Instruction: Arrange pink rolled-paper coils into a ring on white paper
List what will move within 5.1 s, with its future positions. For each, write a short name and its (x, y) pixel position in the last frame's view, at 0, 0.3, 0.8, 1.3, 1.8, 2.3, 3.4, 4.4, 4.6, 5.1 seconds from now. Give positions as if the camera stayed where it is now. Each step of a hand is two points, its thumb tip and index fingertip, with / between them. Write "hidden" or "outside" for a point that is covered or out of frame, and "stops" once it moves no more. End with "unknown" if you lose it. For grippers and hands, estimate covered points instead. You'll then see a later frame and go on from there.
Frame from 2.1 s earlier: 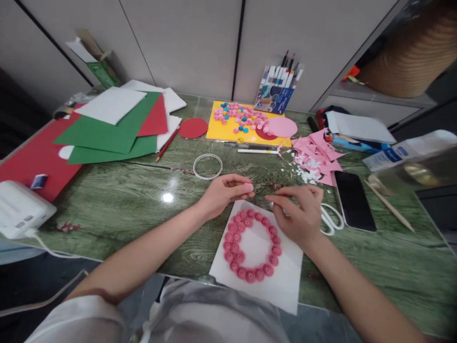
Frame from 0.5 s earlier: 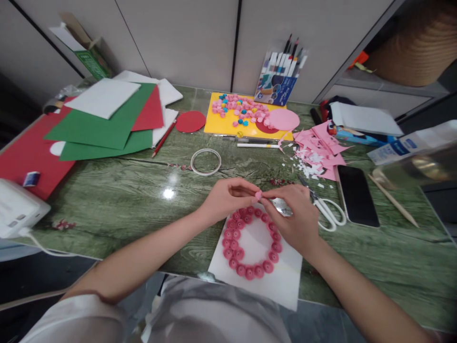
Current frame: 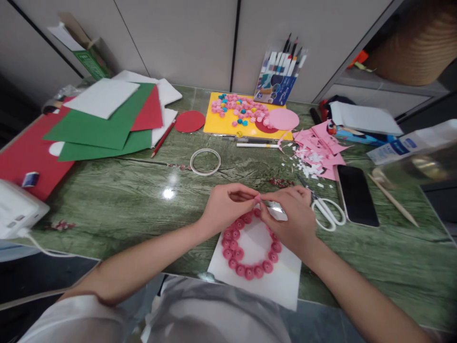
pink rolled-paper coil: (258, 198) (258, 198) (257, 197) (257, 197) (258, 197) (258, 197) hidden (255, 256) (250, 259) (245, 261)
left hand: (260, 201)/(259, 196) (261, 201)/(259, 196) (261, 200)/(258, 195) (261, 199)/(258, 195) (262, 200)/(258, 196) (260, 200)/(256, 191) (259, 209)/(268, 202) (244, 194)/(245, 193) (243, 236)/(242, 237) (228, 279)/(238, 273)
right hand: (263, 203)/(262, 201) (266, 201)/(262, 199) (265, 202)/(263, 198) (264, 202)/(264, 203) (264, 202)/(265, 204) (266, 202)/(266, 204) (307, 172)/(305, 173) (268, 254)/(271, 258) (260, 257)/(263, 260) (257, 257)/(257, 261)

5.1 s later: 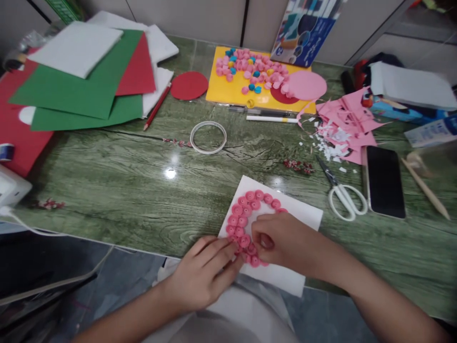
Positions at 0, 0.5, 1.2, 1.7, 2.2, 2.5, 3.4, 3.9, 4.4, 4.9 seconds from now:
left hand: (231, 267)/(244, 261) (232, 264)/(250, 255) (231, 262)/(243, 257) (232, 263)/(249, 255) (235, 263)/(250, 254) (238, 271)/(255, 265) (239, 272)/(254, 264) (237, 269)/(252, 251) stops
right hand: (266, 246)/(266, 251) (263, 245)/(263, 251) (264, 245)/(266, 250) (262, 246)/(264, 249) (264, 242)/(264, 246) (261, 240)/(263, 246) (261, 237)/(261, 243) (274, 264)/(270, 267) (259, 265)/(261, 267) (257, 264)/(256, 261)

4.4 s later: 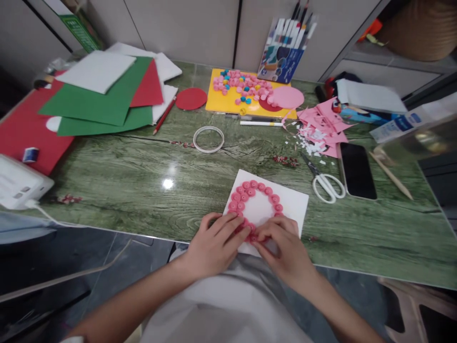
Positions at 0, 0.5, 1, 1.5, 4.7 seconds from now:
left hand: (237, 241)/(250, 229) (237, 240)/(251, 229) (237, 240)/(250, 232) (238, 242)/(250, 233) (278, 211)/(287, 188)
right hand: (257, 241)/(259, 241) (255, 239)/(254, 237) (261, 242)/(259, 244) (265, 247)/(254, 243) (249, 209)/(240, 194)

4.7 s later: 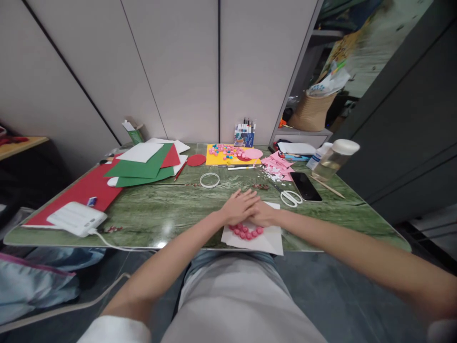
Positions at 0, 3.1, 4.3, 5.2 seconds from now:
thin white tape roll: (209, 180) (213, 170) (216, 177) (223, 177)
white paper with a ring of pink coils: (253, 228) hidden (246, 205) (245, 206)
left hand: (258, 207)/(261, 196) (212, 170)/(211, 175) (222, 176)/(221, 180) (229, 187)/(230, 187)

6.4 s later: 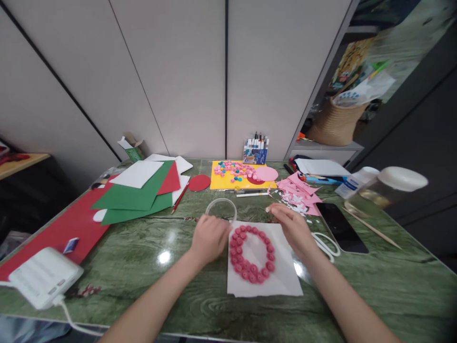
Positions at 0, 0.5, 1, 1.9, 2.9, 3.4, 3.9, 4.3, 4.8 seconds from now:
thin white tape roll: (221, 213) (200, 209) (203, 210) stops
left hand: (230, 229)/(227, 233) (228, 207)/(229, 201) unknown
right hand: (272, 211)/(268, 211) (271, 216)/(266, 202) (275, 212)/(274, 193) (258, 229)/(253, 209) (256, 231)/(249, 227) (255, 230)/(248, 224) (256, 228)/(248, 222) stops

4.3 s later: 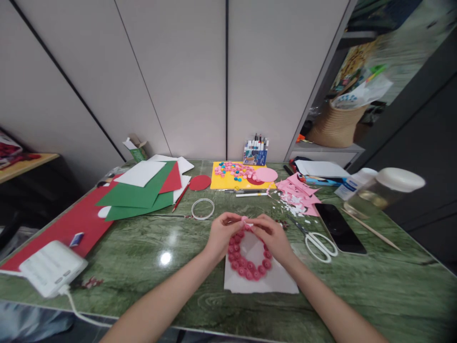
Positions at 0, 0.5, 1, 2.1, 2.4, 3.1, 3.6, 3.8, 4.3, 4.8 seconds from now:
pink rolled-paper coil: (245, 220) (244, 220) (243, 221) (246, 225) stops
right hand: (252, 226)/(244, 220) (254, 226)/(244, 217) (253, 230)/(241, 221) (251, 227)/(245, 222) (249, 227)/(246, 227) stops

